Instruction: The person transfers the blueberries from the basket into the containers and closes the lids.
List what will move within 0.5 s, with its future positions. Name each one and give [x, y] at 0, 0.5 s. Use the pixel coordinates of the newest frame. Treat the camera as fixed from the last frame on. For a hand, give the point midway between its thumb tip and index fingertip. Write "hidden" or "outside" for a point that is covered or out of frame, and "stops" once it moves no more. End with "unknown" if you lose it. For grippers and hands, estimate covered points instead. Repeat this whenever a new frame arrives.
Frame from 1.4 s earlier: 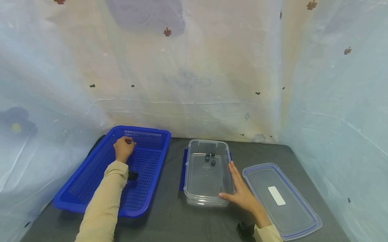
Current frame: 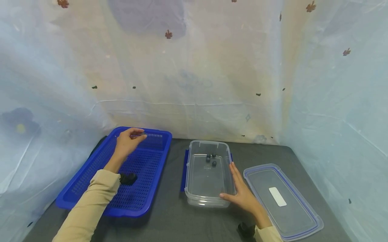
blueberry: [138, 134] [152, 132]
left hand: [141, 134] [155, 131]

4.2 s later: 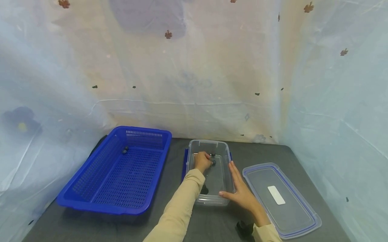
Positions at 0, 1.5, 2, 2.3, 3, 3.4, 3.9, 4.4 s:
left hand: [208, 162] [211, 156] [215, 149] [215, 146] [206, 143] [194, 144] [169, 135] [142, 126]

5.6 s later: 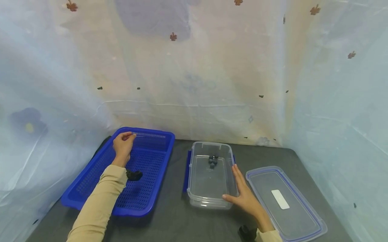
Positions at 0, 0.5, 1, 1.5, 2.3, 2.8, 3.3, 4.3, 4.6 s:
blueberry: [127, 152] [127, 152] [127, 152] [127, 152] [128, 152] [129, 153] [129, 148] [133, 137] [137, 136]
left hand: [129, 134] [125, 142] [123, 149] [124, 151] [126, 154] [126, 155] [129, 149] [134, 136] [139, 135]

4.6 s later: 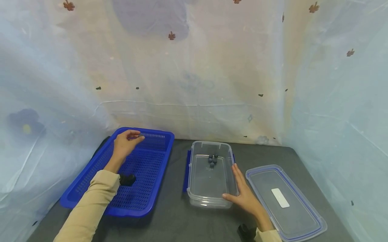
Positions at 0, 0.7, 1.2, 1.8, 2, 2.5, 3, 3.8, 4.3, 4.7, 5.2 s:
blueberry: [136, 136] [155, 133] [173, 131] [188, 130] [191, 130] [203, 133] [211, 137] [215, 147] [215, 154] [215, 159] hidden
left hand: [138, 135] [158, 134] [177, 132] [191, 130] [195, 130] [205, 134] [213, 138] [216, 149] [216, 155] [216, 160] [215, 162]

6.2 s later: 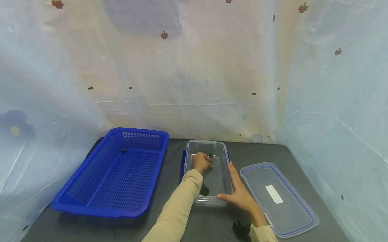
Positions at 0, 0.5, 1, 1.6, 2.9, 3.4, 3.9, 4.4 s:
left hand: [209, 165] [209, 163] [211, 154] [213, 144] [197, 130] [179, 126] [156, 126] [139, 129]

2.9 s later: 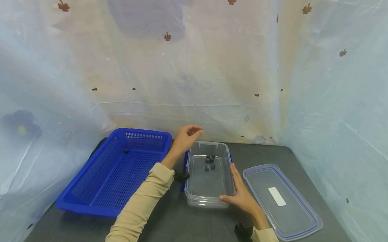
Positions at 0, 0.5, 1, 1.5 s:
left hand: [200, 131] [182, 127] [159, 127] [141, 130]

